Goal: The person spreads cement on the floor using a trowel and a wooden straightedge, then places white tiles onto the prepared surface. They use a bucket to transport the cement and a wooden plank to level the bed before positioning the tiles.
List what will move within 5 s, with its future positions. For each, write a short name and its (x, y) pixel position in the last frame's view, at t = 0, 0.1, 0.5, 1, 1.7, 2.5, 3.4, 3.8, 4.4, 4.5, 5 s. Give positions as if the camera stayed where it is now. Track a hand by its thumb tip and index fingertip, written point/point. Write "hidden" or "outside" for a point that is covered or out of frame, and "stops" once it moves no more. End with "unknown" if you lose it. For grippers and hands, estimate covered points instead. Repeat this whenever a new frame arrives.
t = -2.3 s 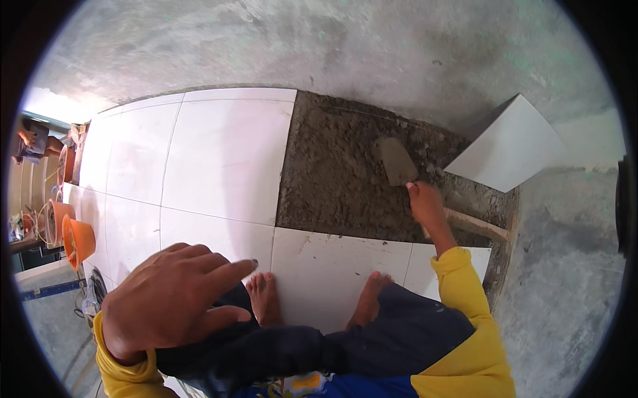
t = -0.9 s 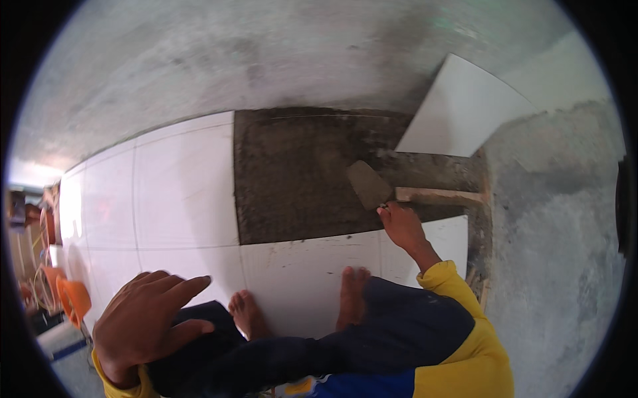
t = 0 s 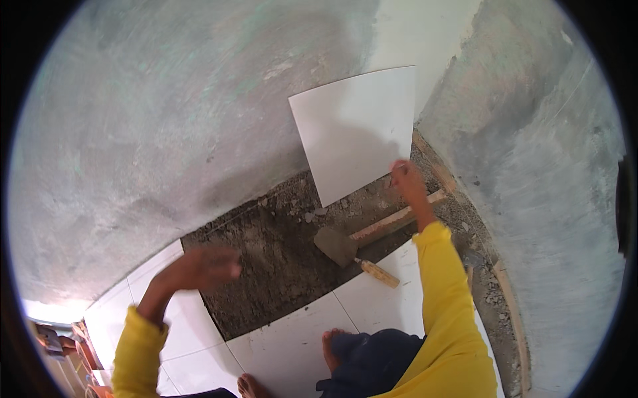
white square ceramic tile: (357, 131) (357, 131) (357, 130) (405, 127) (495, 194) (486, 181) (493, 187) hidden hidden hidden hidden
left hand: (235, 273)/(233, 255) (266, 199)/(258, 185) (310, 124)/(301, 130) (332, 97)/(322, 104) (480, 136)/(465, 138) (363, 198)/(357, 202) (269, 366)/(270, 352) outside outside unknown
right hand: (391, 166)/(395, 165) (404, 131)/(412, 131) (403, 106)/(419, 109) (466, 143)/(471, 143) (521, 231)/(521, 236) (528, 215)/(523, 223) (516, 214)/(516, 215) (404, 216)/(408, 206) (205, 359)/(213, 352) (213, 354)/(224, 349) outside

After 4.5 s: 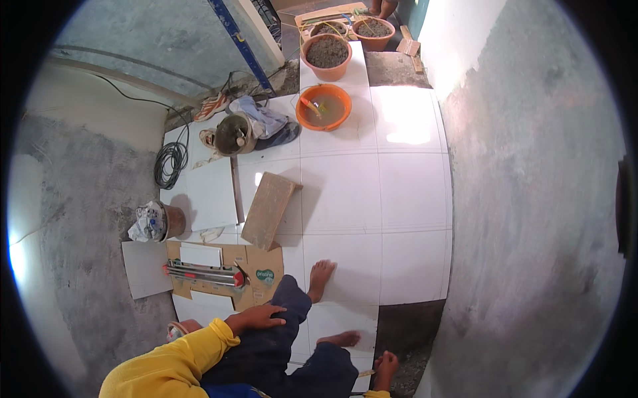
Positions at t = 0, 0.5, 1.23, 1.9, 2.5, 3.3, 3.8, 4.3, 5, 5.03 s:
steel trowel with wooden handle: (368, 372) (368, 372) (368, 372) (368, 372) (368, 372) (368, 372) (368, 372) (368, 372) (380, 369) (381, 372)
terracotta-colored bucket with yellow handle and green grip: (327, 57) (327, 57) (327, 62) (349, 44) (416, 104) (355, 296) (355, 302) (355, 304) (330, 270) (333, 271)
left hand: (285, 322)/(284, 310) (275, 190)/(270, 190) (306, 34)/(290, 32) (345, 38)/(337, 42) (377, 59)/(367, 61) (329, 284)/(321, 289) (341, 299)/(333, 302) (335, 288)/(326, 295) (313, 246)/(314, 249) (312, 245)/(314, 249)
right hand: (386, 350)/(385, 351) (351, 326)/(353, 325) (341, 278)/(343, 282) (337, 291)/(332, 294) (334, 327)/(333, 328) outside outside outside (367, 370)/(369, 374) (367, 370)/(369, 374)

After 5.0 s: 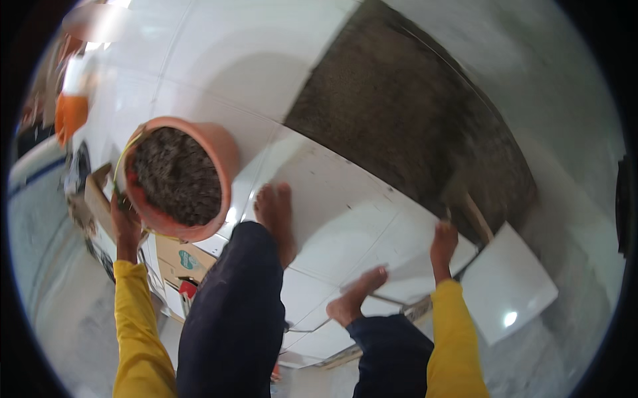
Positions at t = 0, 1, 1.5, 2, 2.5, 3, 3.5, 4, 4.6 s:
steel trowel with wooden handle: (451, 203) (179, 183) (233, 168) (425, 32) (371, 36) (413, 67) (397, 54) (403, 23) (355, 42)
left hand: (114, 197)/(131, 193) (108, 205)/(128, 192) (121, 207)/(137, 195) (117, 207)/(134, 197) (117, 209)/(133, 199) (118, 210)/(133, 198) (120, 210)/(135, 196) (118, 211)/(133, 199) (121, 206)/(135, 194)
right hand: (430, 220)/(442, 220) (189, 186)/(214, 172) (280, 179)/(297, 174) (439, 64)/(448, 51) (374, 40)/(361, 43) (402, 63)/(392, 70) (388, 51)/(379, 57) (405, 45)/(415, 39) (365, 39)/(348, 46)

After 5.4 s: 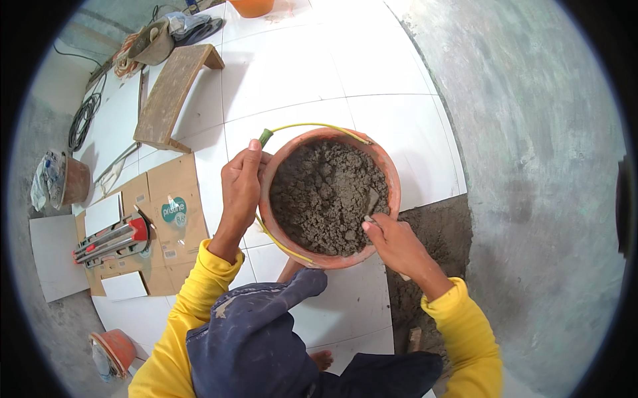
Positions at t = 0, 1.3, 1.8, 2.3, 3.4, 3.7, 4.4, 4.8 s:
steel trowel with wooden handle: (365, 216) (472, 278) (448, 243) (448, 263) (445, 254) (439, 207) (393, 263) (330, 238)
terracotta-colored bucket with yellow handle and green grip: (329, 197) (279, 171) (278, 172) (279, 172) (278, 172) (279, 174) (320, 197) (324, 201)
left hand: (252, 141)/(272, 161) (213, 130)/(231, 143) (213, 130)/(232, 144) (216, 132)/(235, 145) (214, 130)/(233, 145) (213, 132)/(232, 146) (235, 143)/(257, 160) (241, 155)/(265, 171)
right hand: (369, 225)/(377, 229) (458, 281)/(463, 281) (452, 244)/(445, 239) (448, 260)/(440, 262) (446, 261)/(439, 254) (443, 210)/(435, 210) (400, 288)/(404, 282) (331, 249)/(340, 261)

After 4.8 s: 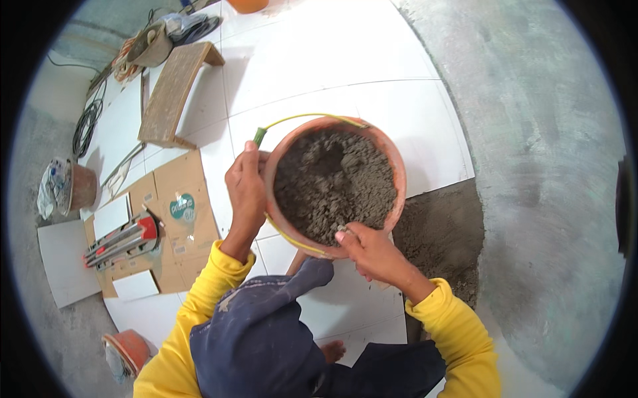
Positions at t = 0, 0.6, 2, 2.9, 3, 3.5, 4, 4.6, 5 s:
steel trowel with wooden handle: (341, 225) (370, 225) (345, 184) (349, 195) stops
terracotta-colored bucket with yellow handle and green grip: (334, 186) (316, 177) (309, 174) (343, 200) (346, 199) (354, 205) (348, 201) (329, 190) (355, 174)
wooden straightedge plank: (424, 342) (424, 342) (424, 342) (424, 342) (421, 348) (428, 374) outside outside outside
left hand: (249, 143)/(273, 159) (213, 149)/(234, 157) (212, 136)/(229, 137) (294, 140)/(299, 144) (297, 141)/(302, 145) (309, 151)/(310, 152) (324, 153)/(324, 152) (273, 136)/(277, 133) (190, 122)/(231, 127)
right hand: (342, 235)/(352, 247) (378, 260)/(376, 257) (357, 211)/(365, 203) (411, 328)/(423, 321) (412, 333)/(425, 325) (425, 378)/(441, 369) outside outside (353, 251)/(356, 228)

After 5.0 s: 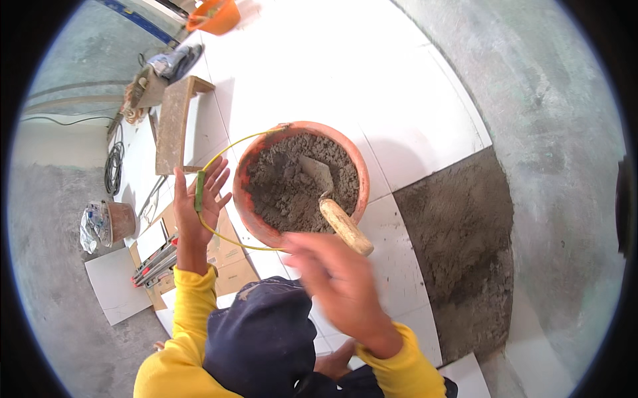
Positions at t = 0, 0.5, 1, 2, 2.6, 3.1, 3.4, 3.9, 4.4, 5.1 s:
steel trowel with wooden handle: (327, 197) (325, 215) (248, 155) (537, 354) (478, 340) (484, 361) (487, 374) (534, 365) hidden outside
terracotta-colored bucket with yellow handle and green grip: (300, 185) (286, 176) (301, 179) (534, 369) (482, 302) (505, 341) (506, 354) (490, 354) (528, 286) hidden
left hand: (174, 169)/(215, 158) (208, 191)/(232, 189) (212, 191)/(226, 192) (470, 325)/(474, 318) (477, 284)/(462, 273) (526, 305)/(514, 305) (518, 309)/(503, 313) (437, 328)/(438, 312) (439, 306)/(443, 281) outside
right hand: (309, 259)/(311, 236) (334, 260)/(348, 242) (204, 201)/(224, 189) outside (476, 331)/(473, 331) (473, 353)/(472, 352) (472, 368)/(472, 367) (498, 389)/(499, 386) unknown

